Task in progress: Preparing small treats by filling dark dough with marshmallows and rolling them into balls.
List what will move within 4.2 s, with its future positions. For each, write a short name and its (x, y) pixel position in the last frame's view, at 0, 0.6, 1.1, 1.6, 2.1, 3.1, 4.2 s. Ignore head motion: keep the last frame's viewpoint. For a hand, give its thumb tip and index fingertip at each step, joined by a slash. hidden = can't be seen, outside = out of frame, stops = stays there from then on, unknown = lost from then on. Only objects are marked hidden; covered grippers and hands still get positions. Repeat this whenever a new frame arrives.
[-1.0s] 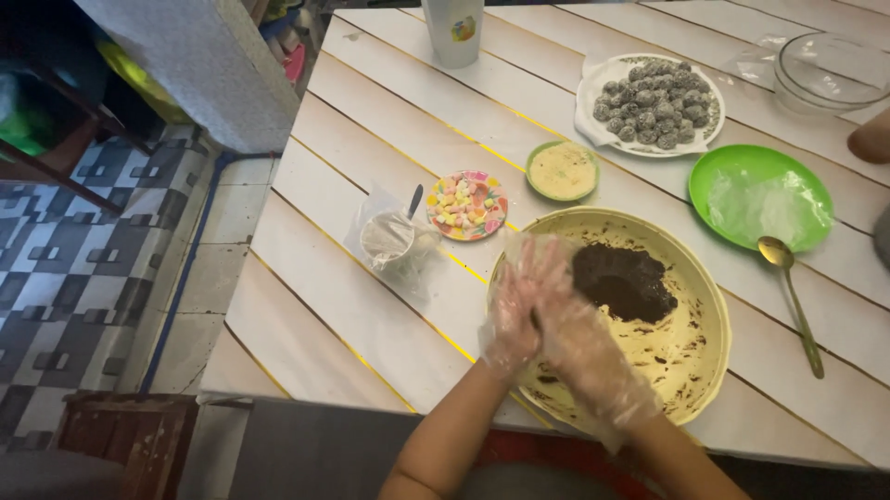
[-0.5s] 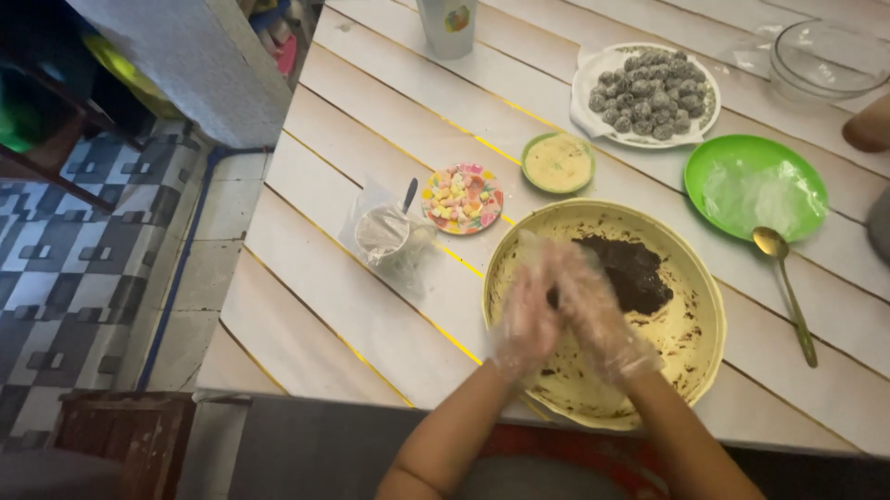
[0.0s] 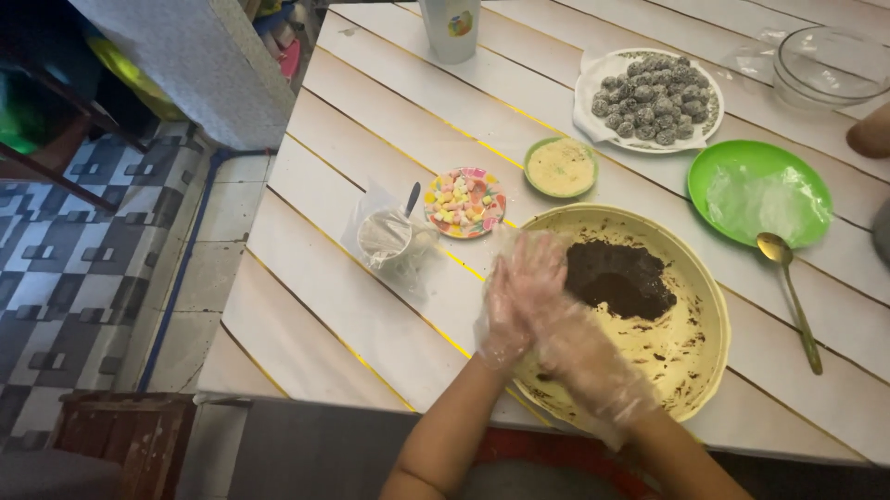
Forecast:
small dark dough ball: (551, 300) (548, 303) (548, 310) (549, 314) (555, 309) (555, 317) (557, 319)
left hand: (500, 258)/(528, 231) (537, 268)/(558, 244) (531, 268)/(566, 254) (543, 258)/(590, 250) (534, 273)/(559, 250) (557, 283)/(580, 275) (549, 279)/(573, 261)
right hand: (530, 357)/(512, 301) (546, 323)/(550, 289) (548, 327)/(542, 297) (549, 324)/(552, 309) (547, 320)/(562, 298) (562, 324)/(558, 308) (568, 322)/(563, 305)

